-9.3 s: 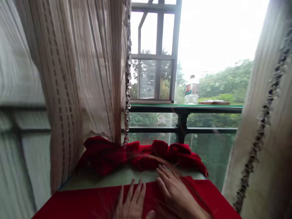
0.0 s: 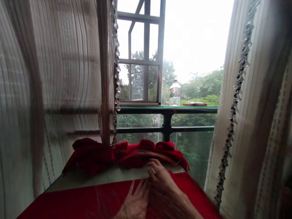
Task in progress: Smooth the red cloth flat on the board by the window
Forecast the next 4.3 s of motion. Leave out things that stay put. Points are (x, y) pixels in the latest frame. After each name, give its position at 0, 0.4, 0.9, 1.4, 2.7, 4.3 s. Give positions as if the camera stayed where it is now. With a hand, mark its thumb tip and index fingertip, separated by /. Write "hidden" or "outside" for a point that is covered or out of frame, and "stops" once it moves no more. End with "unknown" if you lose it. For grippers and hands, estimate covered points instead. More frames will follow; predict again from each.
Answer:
flat red cloth: (125, 198) (121, 199) (119, 204) (120, 201) (117, 207) (121, 206)
left hand: (162, 218)/(155, 182) (156, 209)/(151, 180) (161, 214)/(153, 183) unknown
right hand: (149, 169)/(145, 167) (148, 173)/(145, 171) (153, 179)/(144, 172) (153, 180)/(143, 176) (153, 178)/(146, 174) (148, 181)/(144, 174)

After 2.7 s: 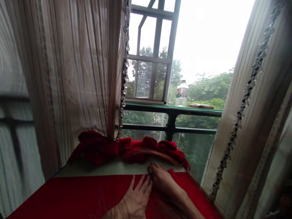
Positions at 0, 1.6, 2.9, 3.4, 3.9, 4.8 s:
left hand: outside/(155, 182) (151, 198)/(150, 175) (155, 199)/(150, 175) (159, 207)/(156, 180) (160, 208)/(154, 181) (160, 212)/(156, 184)
right hand: (154, 174)/(147, 170) (148, 176)/(144, 169) unknown

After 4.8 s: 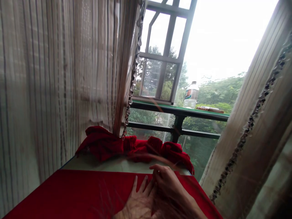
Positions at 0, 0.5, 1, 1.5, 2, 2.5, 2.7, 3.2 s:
left hand: (166, 213)/(161, 184) (166, 214)/(161, 182) (163, 218)/(158, 187) (163, 217)/(157, 187) outside/(159, 188) (167, 211)/(161, 184) (162, 213)/(157, 189) (156, 202)/(155, 194)

